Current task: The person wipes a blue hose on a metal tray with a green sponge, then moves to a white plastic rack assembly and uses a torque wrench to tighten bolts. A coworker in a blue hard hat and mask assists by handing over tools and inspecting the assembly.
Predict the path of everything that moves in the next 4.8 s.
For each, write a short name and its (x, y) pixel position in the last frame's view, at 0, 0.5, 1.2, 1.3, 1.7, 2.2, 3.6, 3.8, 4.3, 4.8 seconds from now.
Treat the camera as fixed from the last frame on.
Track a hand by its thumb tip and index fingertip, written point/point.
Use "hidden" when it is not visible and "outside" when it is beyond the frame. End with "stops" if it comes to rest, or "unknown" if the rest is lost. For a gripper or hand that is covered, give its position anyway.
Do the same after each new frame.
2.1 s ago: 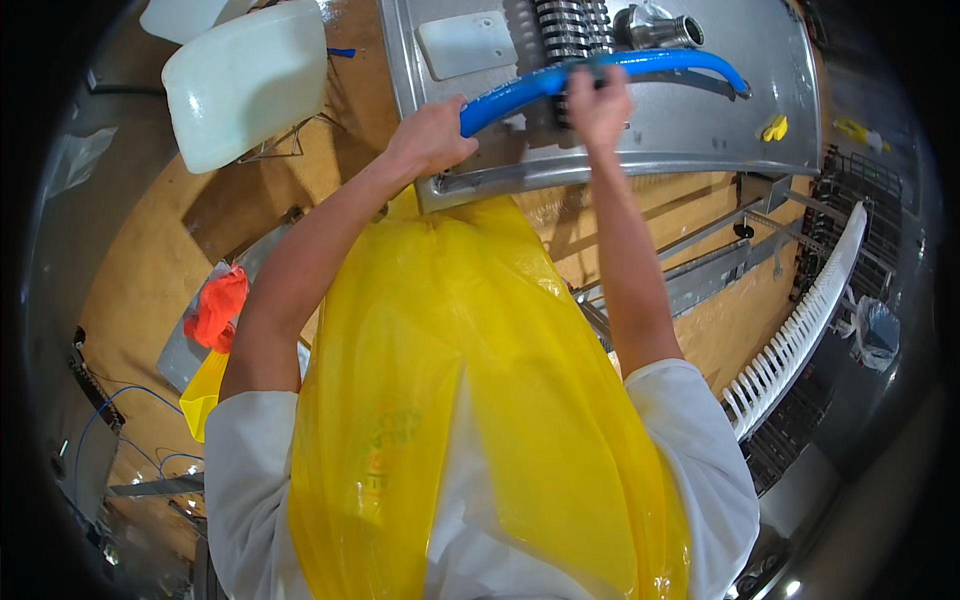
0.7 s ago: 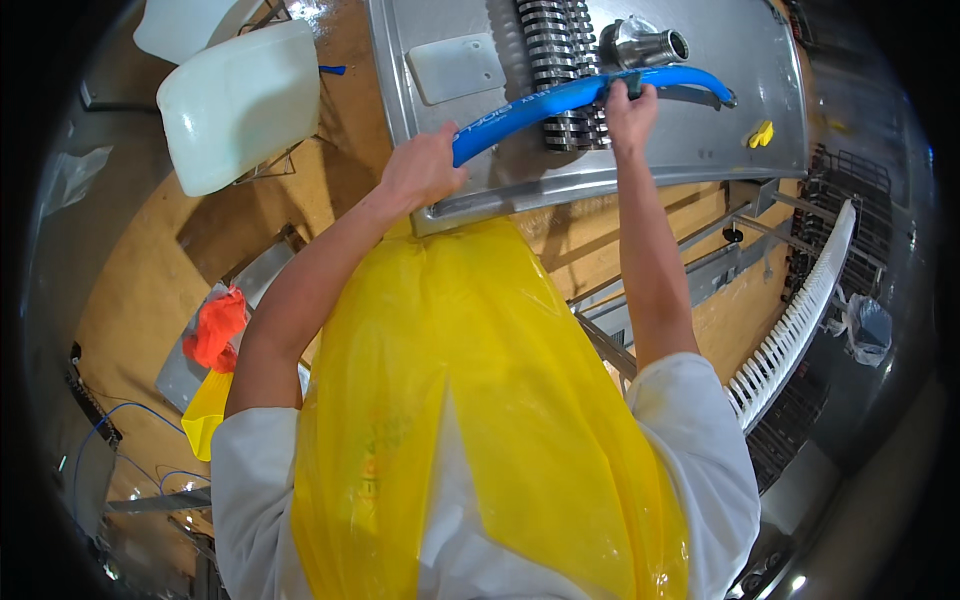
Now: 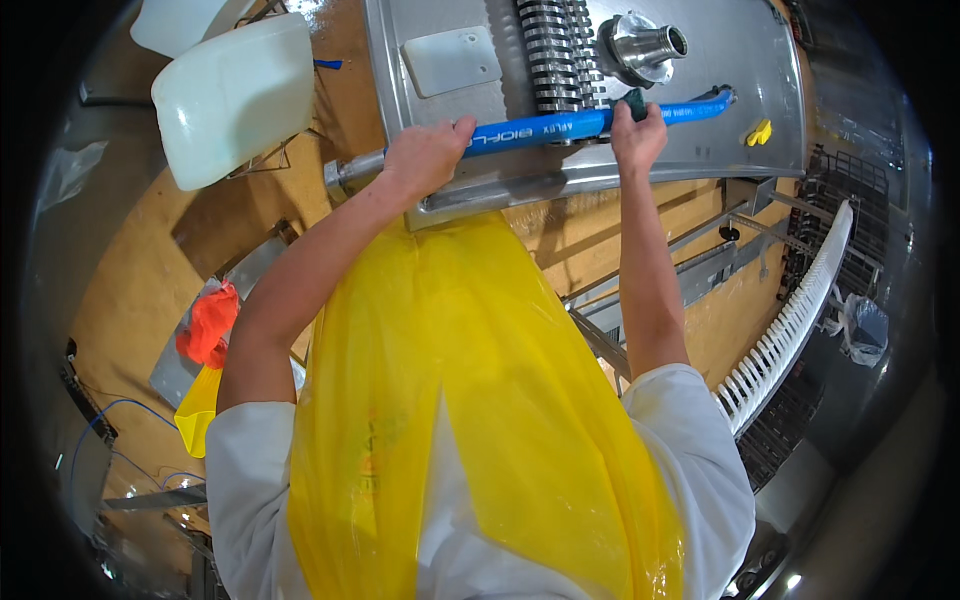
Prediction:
blue hose with metal fittings: (555, 127) (543, 126) (539, 105) (542, 108) (549, 103) (531, 105) (556, 97) (542, 101) (557, 85) (551, 86)
green scouring sponge: (633, 103) (572, 128) (515, 134) (498, 129) (517, 116) (557, 109) (594, 96) (568, 99) (620, 86) (582, 78)
left hand: (449, 154)/(460, 127) (443, 152)/(456, 119) (442, 144)/(446, 119) (443, 141)/(446, 118) (446, 145)/(444, 122) (449, 145)/(450, 114) (449, 144)/(446, 112) (448, 145)/(444, 112) (447, 136)/(445, 101) (446, 139)/(442, 103)
right hand: (623, 101)/(633, 110) (563, 124)/(570, 131) (511, 131)/(518, 132) (492, 128)/(508, 133) (511, 113)/(525, 121) (540, 106)/(554, 116) (589, 90)/(598, 99) (566, 94)/(576, 101) (614, 84)/(623, 89) (574, 81)/(584, 84)

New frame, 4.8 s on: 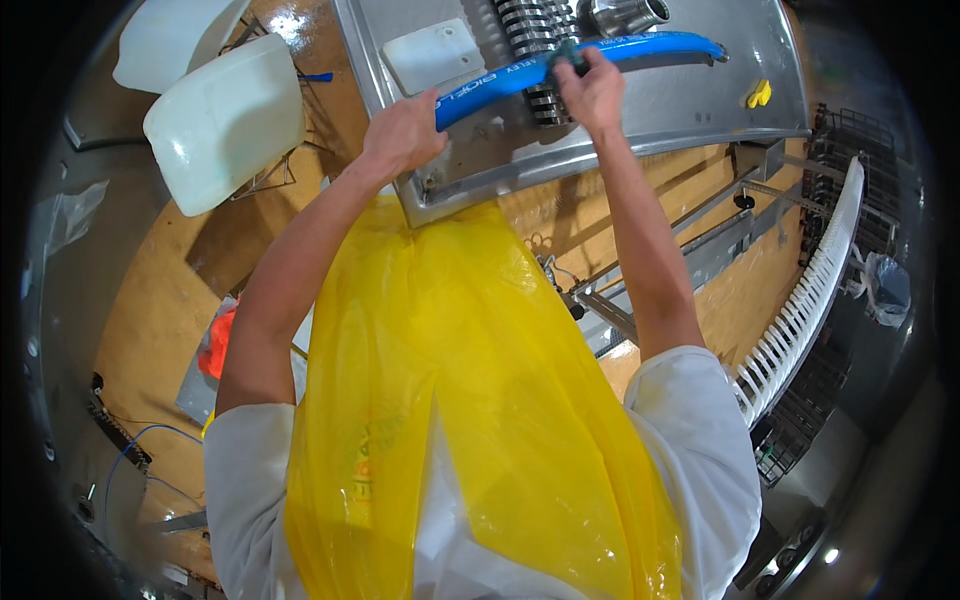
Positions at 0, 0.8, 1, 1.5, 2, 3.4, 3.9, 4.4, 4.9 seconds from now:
green scouring sponge: (567, 57) (619, 46) (597, 54) (583, 56) (653, 58) (594, 63) (570, 39) stops
right hand: (559, 61)/(571, 63) (601, 50)/(610, 56) (591, 54)/(599, 58) (575, 55)/(587, 57) (647, 53)/(648, 61) (584, 60)/(585, 62) (558, 44)/(576, 36) stops

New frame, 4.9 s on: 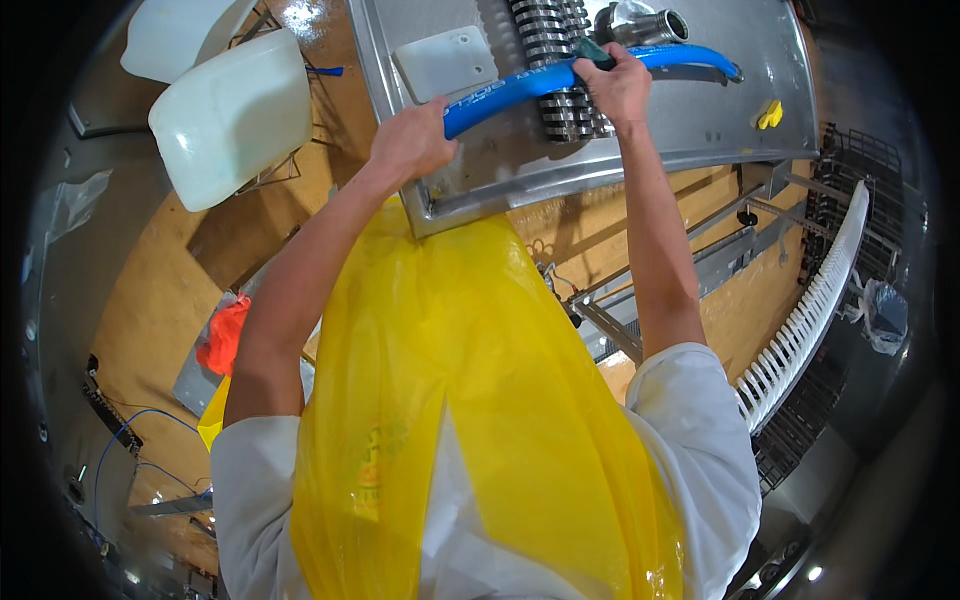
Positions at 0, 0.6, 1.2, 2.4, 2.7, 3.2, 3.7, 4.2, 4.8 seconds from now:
blue hose with metal fittings: (547, 78) (550, 78) (547, 76) (554, 114) (551, 116) (557, 129) (554, 126) (549, 126) (561, 126)
green scouring sponge: (594, 54) (599, 62) (585, 57) (600, 99) (614, 96) (611, 122) (595, 117) (571, 137) (611, 113)
left hand: (448, 140)/(440, 111) (451, 139)/(440, 109) (449, 138)/(440, 105) (453, 162)/(457, 130) (449, 163)/(456, 128) (444, 155)/(457, 129) (445, 158)/(455, 133) stops
right hand: (575, 61)/(591, 56) (578, 70)/(589, 70) (574, 64)/(587, 64) (590, 103)/(595, 104) (604, 95)/(611, 102) (600, 117)/(604, 122) (587, 117)/(590, 118) (572, 128)/(562, 138) (604, 106)/(603, 119)

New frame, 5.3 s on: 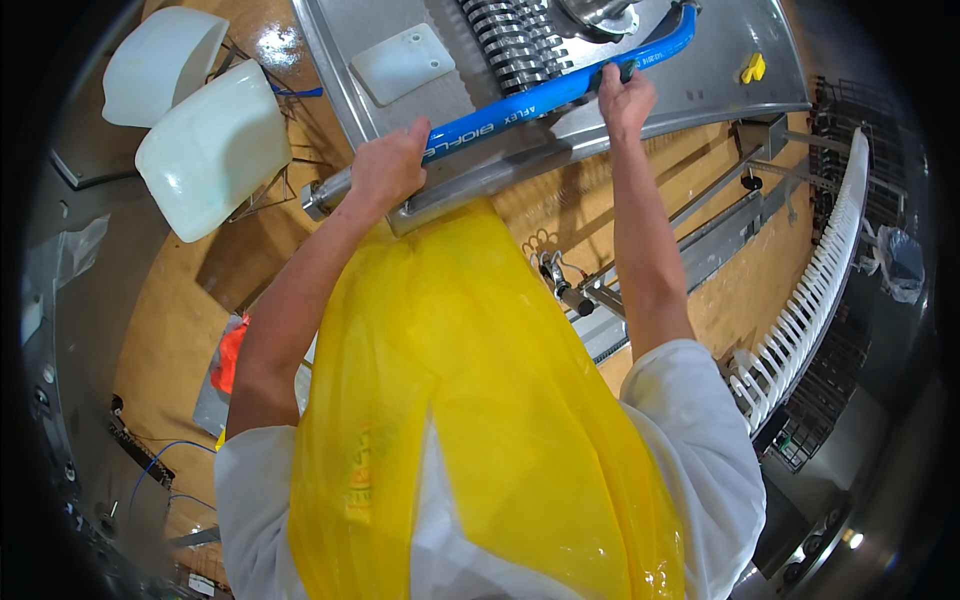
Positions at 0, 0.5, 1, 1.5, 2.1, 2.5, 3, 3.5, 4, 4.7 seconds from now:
blue hose with metal fittings: (522, 105) (528, 102) (526, 103) (513, 104) (521, 101) (508, 107) (506, 109) (497, 110) (521, 103) (523, 72)
green scouring sponge: (617, 73) (615, 69) (612, 74) (542, 105) (532, 121) (534, 107) (535, 109) (524, 106) (557, 96) (561, 110)
right hand: (611, 64)/(611, 75) (608, 60)/(607, 70) (606, 66)/(602, 77) (541, 100)/(537, 107) (527, 118)/(518, 126) (542, 100)/(537, 107) (521, 109)/(523, 117) (518, 108)/(521, 117) (548, 96)/(552, 96) (559, 102)/(553, 108)

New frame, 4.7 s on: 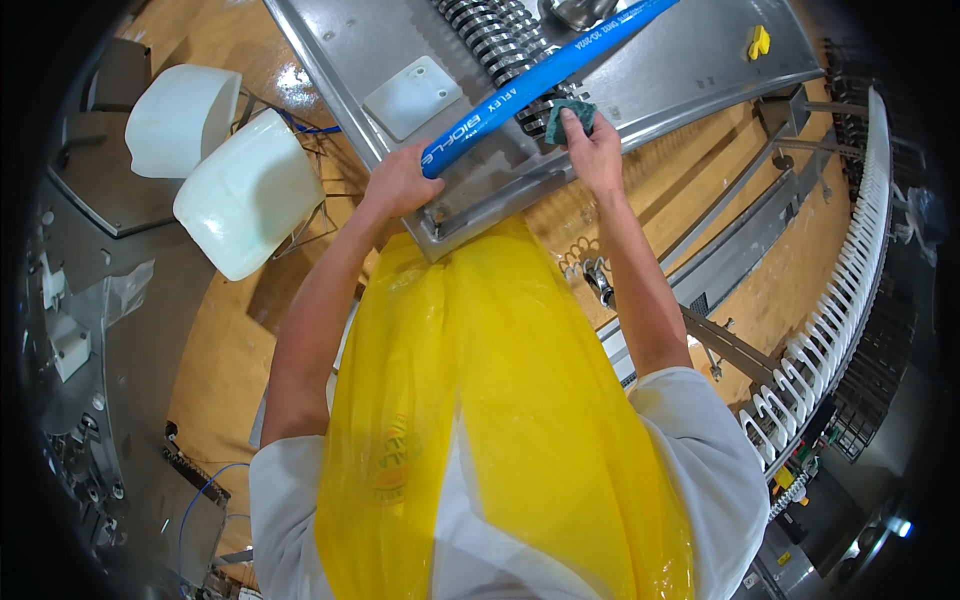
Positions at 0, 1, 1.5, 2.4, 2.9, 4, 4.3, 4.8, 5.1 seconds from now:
blue hose with metal fittings: (525, 88) (514, 81) (507, 95) (522, 104) (522, 102) (518, 108) (519, 110) (526, 104) (528, 105)
green scouring sponge: (569, 120) (560, 97) (531, 79) (609, 40) (563, 74) (550, 91) (552, 90) (574, 68) (581, 68)
right hand: (565, 112)/(562, 119) (552, 93)/(548, 99) (527, 74)/(537, 77) (589, 44)/(600, 32) (562, 79)/(584, 70) (540, 86)/(551, 80) (547, 80)/(558, 80) (558, 71)/(569, 70) (559, 72)/(570, 71)

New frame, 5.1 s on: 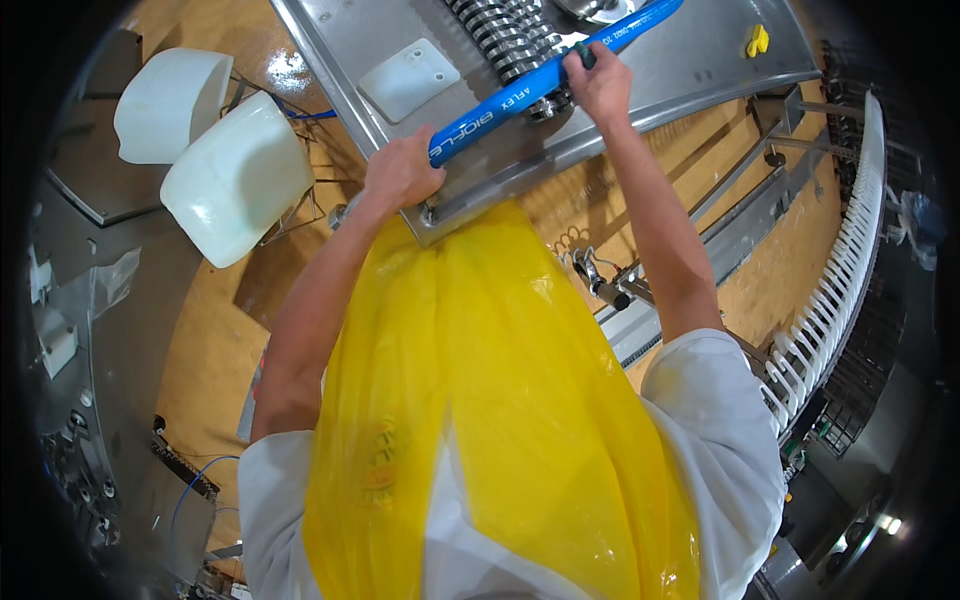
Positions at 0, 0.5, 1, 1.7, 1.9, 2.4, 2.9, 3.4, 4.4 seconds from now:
blue hose with metal fittings: (525, 90) (530, 82) (515, 73) (514, 67) (514, 66) (510, 66) (508, 65) (493, 76) (513, 65)
green scouring sponge: (581, 55) (513, 104) (590, 101) (575, 35) (558, 47) (560, 39) (572, 27) (515, 63) (630, 35)
right hand: (558, 59)/(569, 58) (513, 97)/(519, 101) (582, 97)/(580, 104) (553, 35)/(565, 41) (549, 42)/(562, 43) (551, 34)/(566, 36) (553, 30)/(567, 34) (495, 69)/(511, 70) (617, 36)/(625, 41)

